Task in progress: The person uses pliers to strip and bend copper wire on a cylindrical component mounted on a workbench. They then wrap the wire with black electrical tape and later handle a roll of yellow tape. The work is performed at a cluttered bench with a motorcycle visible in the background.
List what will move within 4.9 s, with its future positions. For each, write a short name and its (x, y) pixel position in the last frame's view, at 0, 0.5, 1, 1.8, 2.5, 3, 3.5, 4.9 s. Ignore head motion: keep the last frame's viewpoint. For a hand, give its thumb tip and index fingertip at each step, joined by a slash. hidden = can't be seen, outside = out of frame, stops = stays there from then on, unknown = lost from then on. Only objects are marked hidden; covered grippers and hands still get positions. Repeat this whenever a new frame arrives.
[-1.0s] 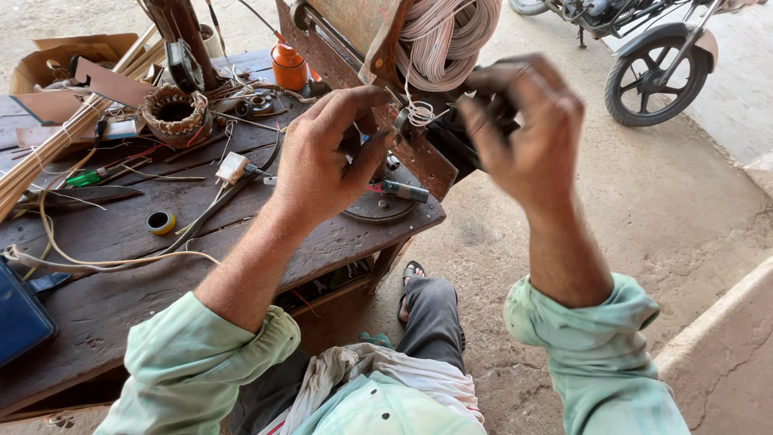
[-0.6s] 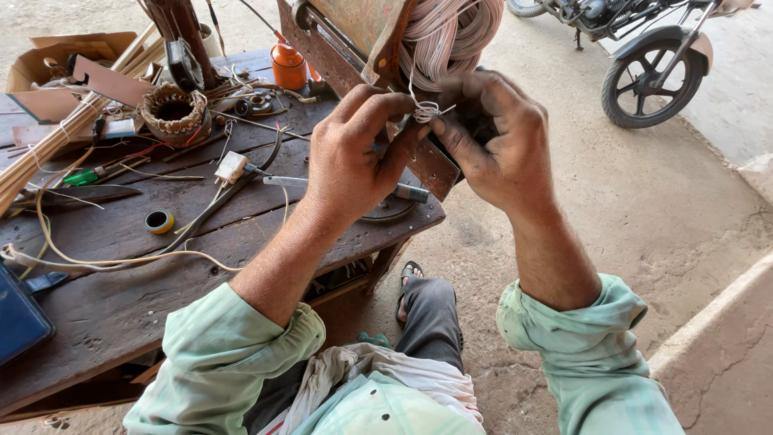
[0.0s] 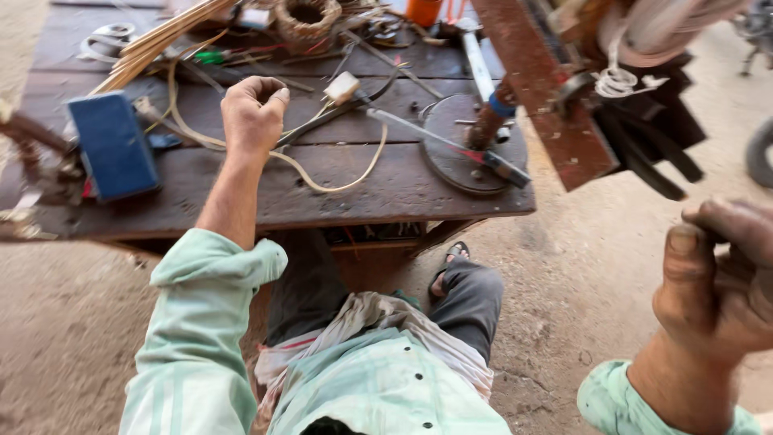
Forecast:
yellow tape roll: (282, 110) (275, 106) (409, 168) (409, 200) (408, 193) (422, 157) hidden (367, 152)
left hand: (290, 78)/(287, 75) (307, 102)/(299, 88) (409, 202)/(401, 177) (406, 225)/(401, 201) (408, 221)/(401, 202) (398, 205)/(386, 200) (383, 158)/(365, 120) (390, 175)/(385, 161)
right hand: (687, 225)/(709, 203) (436, 239)/(439, 222) (413, 187)/(413, 168) (427, 205)/(426, 190) (423, 202)/(425, 189) (440, 165)/(440, 155) (344, 117)/(341, 104) unknown

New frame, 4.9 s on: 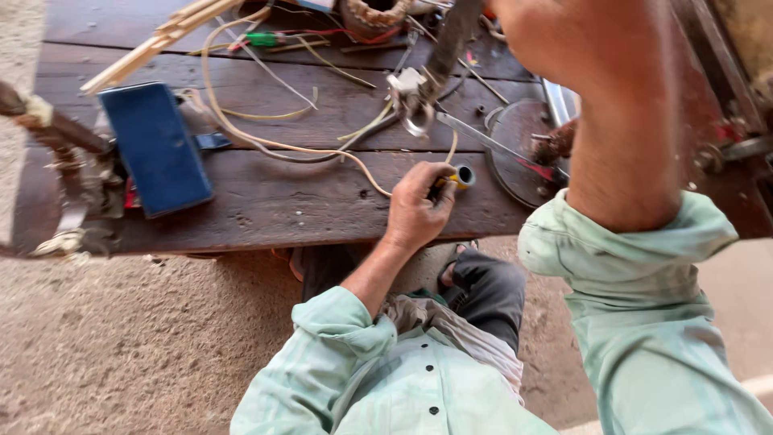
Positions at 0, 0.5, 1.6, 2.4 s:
large metal scissors: hidden (473, 136) (429, 165) (458, 234)
left hand: (451, 186)/(449, 172) (438, 171)/(434, 152) (436, 163)/(431, 142) (427, 163)/(423, 140)

